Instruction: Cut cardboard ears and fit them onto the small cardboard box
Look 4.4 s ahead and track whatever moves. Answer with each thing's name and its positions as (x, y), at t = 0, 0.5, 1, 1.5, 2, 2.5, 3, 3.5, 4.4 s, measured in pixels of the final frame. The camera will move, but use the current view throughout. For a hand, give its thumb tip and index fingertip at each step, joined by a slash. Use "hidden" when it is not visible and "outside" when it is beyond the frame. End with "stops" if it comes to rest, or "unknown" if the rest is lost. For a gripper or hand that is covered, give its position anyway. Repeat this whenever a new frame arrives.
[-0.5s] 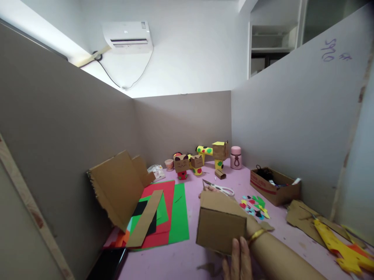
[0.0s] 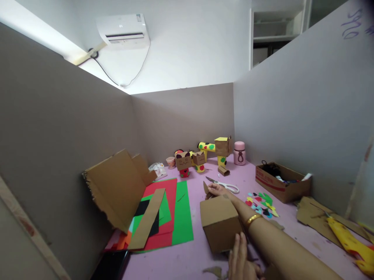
small cardboard box: (221, 223) (229, 223) (218, 217) stops
pointed cardboard ear: hidden hidden (207, 200) (207, 210) (208, 213) (208, 213) (202, 210) hidden hidden
pointed cardboard ear: (206, 188) (236, 183) (234, 200) (227, 205) (221, 210) (222, 211) (225, 210) (237, 226) (237, 222)
right hand: (206, 187)/(204, 186) (240, 184)/(238, 185) (238, 203)/(237, 206) (233, 206)/(230, 208) (229, 212)/(225, 213) (229, 213)/(225, 214) (232, 213)/(229, 213) (240, 232)/(239, 238) (241, 225)/(239, 230)

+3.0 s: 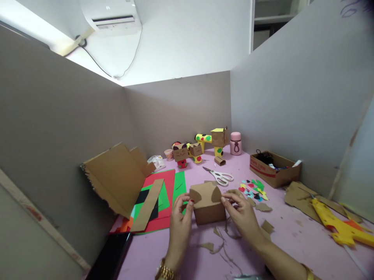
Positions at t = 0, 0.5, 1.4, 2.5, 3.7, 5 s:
pointed cardboard ear: (195, 196) hidden hidden (209, 210) (191, 199) (201, 197)
pointed cardboard ear: (216, 195) (227, 208) (227, 205) (224, 209) (214, 192) (215, 191)
left hand: (191, 199)/(191, 201) (210, 216)/(211, 233) (214, 211)/(218, 218) (213, 212)/(212, 210) (189, 199)/(188, 199) (201, 202)/(198, 199)
right hand: (222, 197)/(220, 197) (229, 213)/(228, 218) (230, 208)/(229, 211) (227, 210)/(224, 197) (218, 191)/(216, 190) (220, 191)/(217, 192)

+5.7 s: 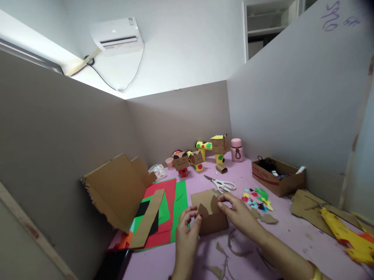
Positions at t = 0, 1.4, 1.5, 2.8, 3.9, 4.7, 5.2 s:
right hand: (221, 204)/(218, 204) (220, 208)/(218, 211) (220, 208)/(218, 211) (220, 209)/(221, 212) (220, 207)/(218, 211) stops

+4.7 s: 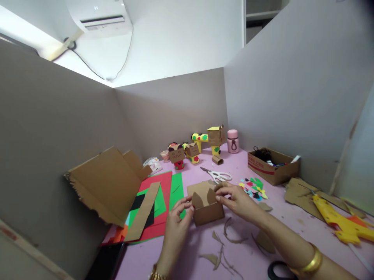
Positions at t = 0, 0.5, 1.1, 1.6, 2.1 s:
pointed cardboard ear: (197, 201) (196, 200) (213, 213) (224, 216) (221, 217)
pointed cardboard ear: (211, 196) (210, 196) (226, 207) (230, 214) (231, 221)
left hand: (193, 206)/(196, 208) (193, 207)/(196, 208) (212, 221)/(214, 225) (231, 226)/(231, 231) (229, 226)/(227, 222)
right hand: (217, 197)/(214, 202) (216, 198)/(213, 203) (231, 211)/(231, 220) (238, 222)/(231, 225) (236, 233)/(224, 230)

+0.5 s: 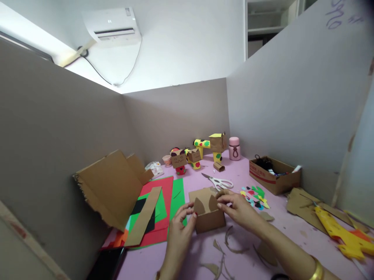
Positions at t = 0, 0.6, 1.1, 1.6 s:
pointed cardboard ear: (199, 206) (215, 220) (227, 223) (224, 224)
pointed cardboard ear: (213, 203) (228, 214) (232, 221) (234, 228)
left hand: (196, 213)/(198, 214) (214, 228)/(216, 233) (234, 234)/(233, 239) (232, 233)/(230, 229)
right hand: (219, 205)/(215, 210) (234, 218)/(233, 228) (240, 230)/(234, 233) (238, 241)/(227, 238)

